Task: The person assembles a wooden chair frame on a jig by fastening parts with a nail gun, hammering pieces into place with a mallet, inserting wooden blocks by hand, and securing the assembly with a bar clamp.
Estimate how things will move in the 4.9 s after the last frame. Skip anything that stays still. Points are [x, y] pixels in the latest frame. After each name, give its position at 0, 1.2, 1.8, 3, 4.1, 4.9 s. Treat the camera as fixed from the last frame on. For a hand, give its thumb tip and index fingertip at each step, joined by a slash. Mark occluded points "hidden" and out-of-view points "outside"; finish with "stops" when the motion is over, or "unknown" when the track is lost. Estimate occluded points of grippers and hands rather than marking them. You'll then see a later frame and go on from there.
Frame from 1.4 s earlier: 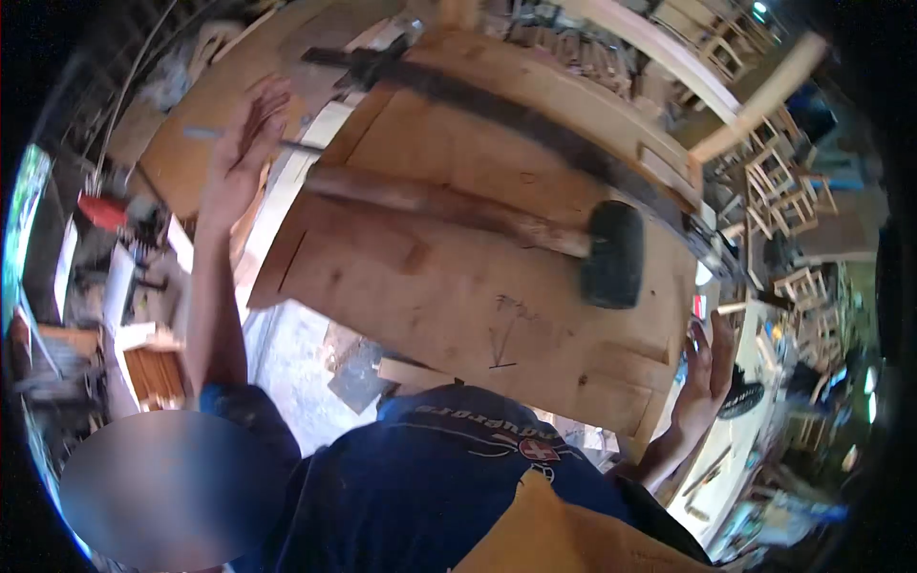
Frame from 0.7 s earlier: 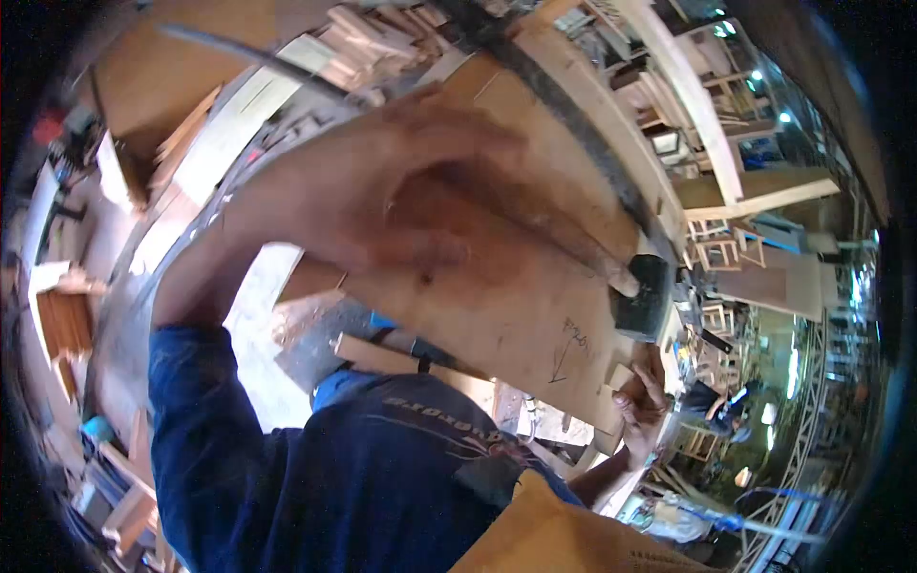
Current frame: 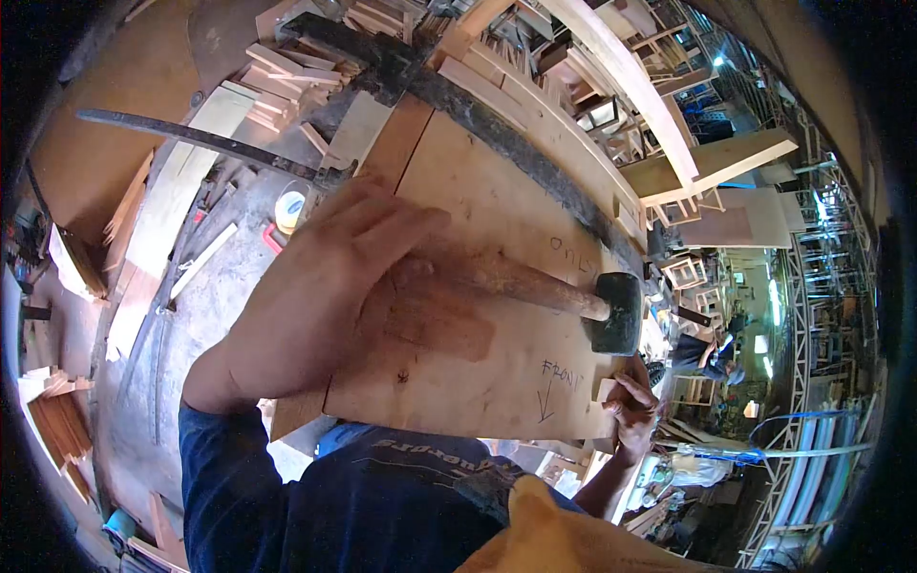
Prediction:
left hand: [414, 281]/[434, 223] [320, 332]/[350, 192] [371, 311]/[371, 210] [227, 199]/[233, 122] [292, 184]/[268, 145] [345, 242]/[317, 178]
right hand: [607, 411]/[619, 376] [632, 396]/[652, 373] [639, 396]/[630, 368] [547, 403]/[552, 396] [466, 401]/[467, 392] [510, 410]/[506, 406]

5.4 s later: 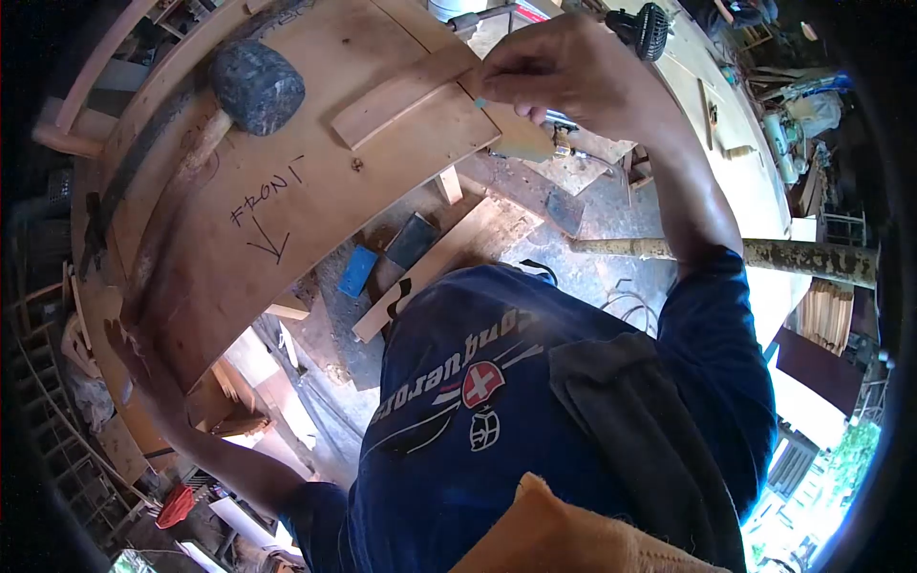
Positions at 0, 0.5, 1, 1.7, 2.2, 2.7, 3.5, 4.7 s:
small strip of brad nails: [480, 102] [485, 109] [488, 107] [491, 99] [493, 92] [491, 86] hidden hidden
left hand: [130, 333]/[113, 317] [324, 347]/[255, 293] [322, 263]/[319, 232] [324, 260]/[321, 220] [452, 145]/[466, 84] [455, 149]/[458, 99] [435, 155]/[446, 91] [423, 152]/[445, 87]
right hand: [490, 92]/[490, 87] [489, 96]/[495, 90] [500, 96]/[510, 92] [503, 106]/[510, 106] [522, 117]/[514, 97] [508, 87]/[488, 71] [522, 87]/[487, 86] [521, 94]/[481, 84]

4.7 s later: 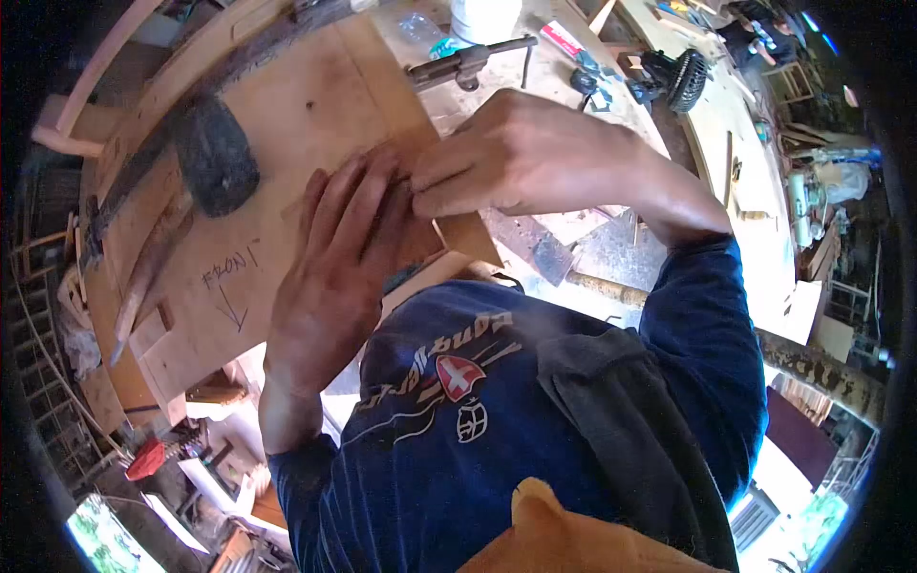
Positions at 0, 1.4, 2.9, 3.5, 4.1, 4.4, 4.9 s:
left hand: [368, 254]/[397, 186] [369, 251]/[398, 171] [385, 259]/[395, 179] [434, 269]/[429, 185] [435, 233]/[363, 158] [434, 216]/[366, 169] [411, 211]/[397, 184]
right hand: [477, 205]/[430, 195] [441, 214]/[425, 185] [436, 220]/[427, 180] [619, 243]/[620, 224] [591, 145]/[591, 140] [587, 121]/[588, 114] [597, 93]/[605, 87]

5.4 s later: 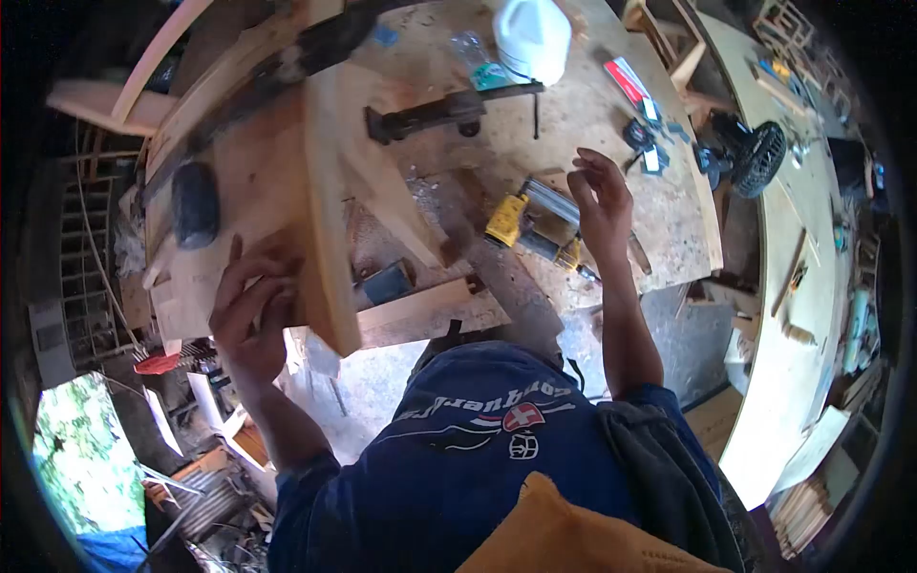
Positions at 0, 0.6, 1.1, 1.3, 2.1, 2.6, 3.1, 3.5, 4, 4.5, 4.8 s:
left hand: [285, 294]/[286, 278] [138, 273]/[129, 248] [215, 67]/[227, 44] [268, 55]/[279, 37] [266, 55]/[266, 40] [273, 56]/[266, 50] [266, 56]/[266, 37] [265, 50]/[262, 43] [266, 53]/[262, 42] stops
right hand: [573, 177]/[579, 154] [153, 259]/[119, 246] [252, 24]/[250, 17] [279, 18]/[284, 13] [284, 49]/[298, 42] [282, 43]/[300, 36] [292, 41]/[307, 32] [272, 44]/[282, 37] [285, 41]/[299, 33] [287, 44]/[303, 32] [297, 41]/[308, 29]

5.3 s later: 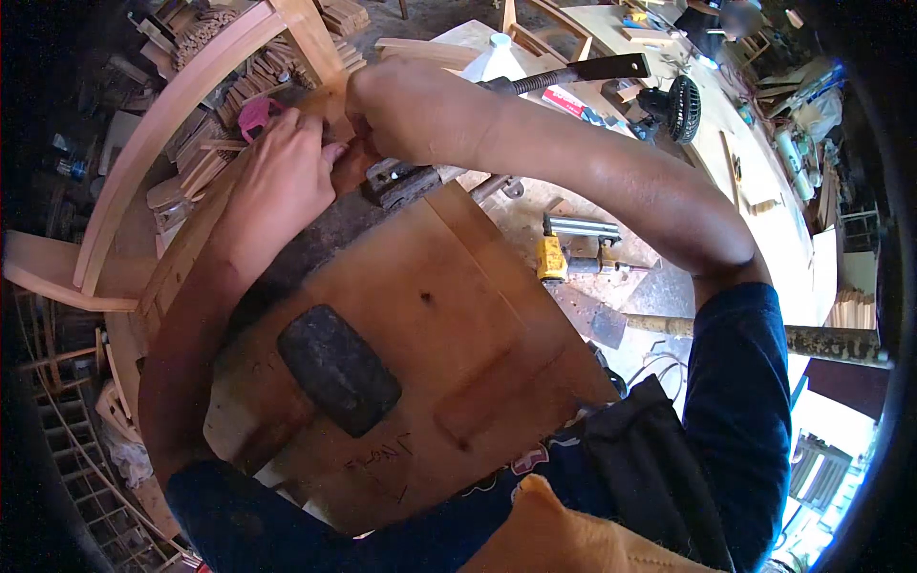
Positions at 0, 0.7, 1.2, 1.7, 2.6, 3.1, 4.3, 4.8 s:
left hand: [328, 144]/[313, 134] [337, 147]/[321, 137] [336, 144]/[331, 115] [332, 160]/[380, 138] [259, 424]/[221, 364] [512, 538]/[505, 518] [661, 354]/[663, 335] [681, 362]/[688, 354]
right hand: [364, 145]/[371, 123] [385, 134]/[382, 127] [422, 102]/[407, 79] [464, 190]/[438, 140] [609, 286]/[597, 239] [628, 351]/[619, 316] [611, 138]/[611, 136] [616, 136]/[619, 136]

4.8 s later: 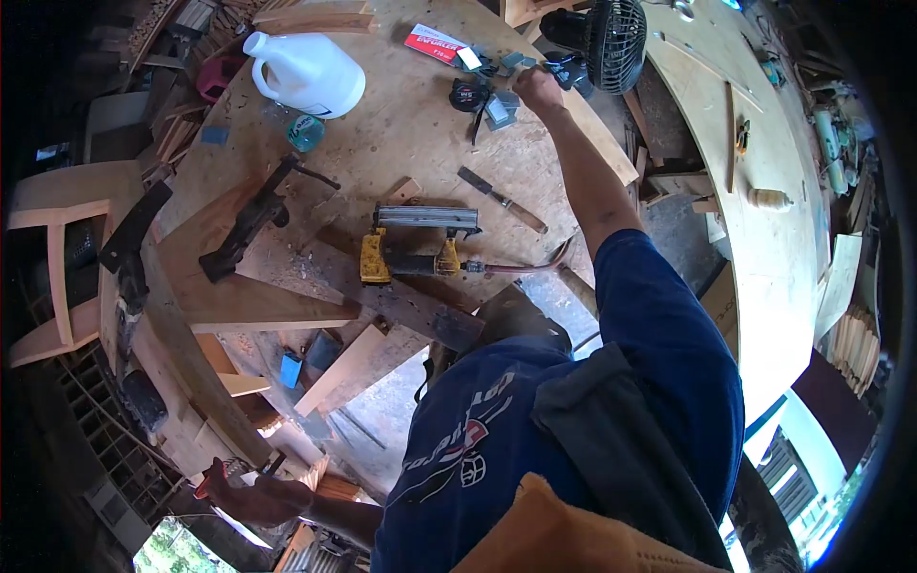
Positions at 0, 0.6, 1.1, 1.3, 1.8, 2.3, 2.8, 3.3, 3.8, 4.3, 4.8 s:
small strip of brad nails: [519, 69] [434, 149] [274, 367] [218, 466] [209, 457] hidden hidden hidden hidden hidden [206, 461]
left hand: [254, 480]/[207, 483] [247, 487]/[213, 483] [260, 471]/[248, 459] [263, 461]/[243, 437] [253, 456]/[241, 446] [225, 496]/[211, 499] [190, 452]/[182, 454] [231, 475]/[183, 488] [233, 453]/[175, 452] [242, 450]/[186, 447] [227, 484]/[164, 481]
right hand: [513, 82]/[522, 81] [540, 96]/[544, 91] [278, 366]/[259, 355] [222, 470]/[211, 464] [217, 464]/[209, 457] [218, 457]/[212, 449] [221, 449]/[210, 444] [220, 453]/[210, 450] [219, 449]/[203, 437] [223, 452]/[209, 435] [214, 468]/[198, 464]

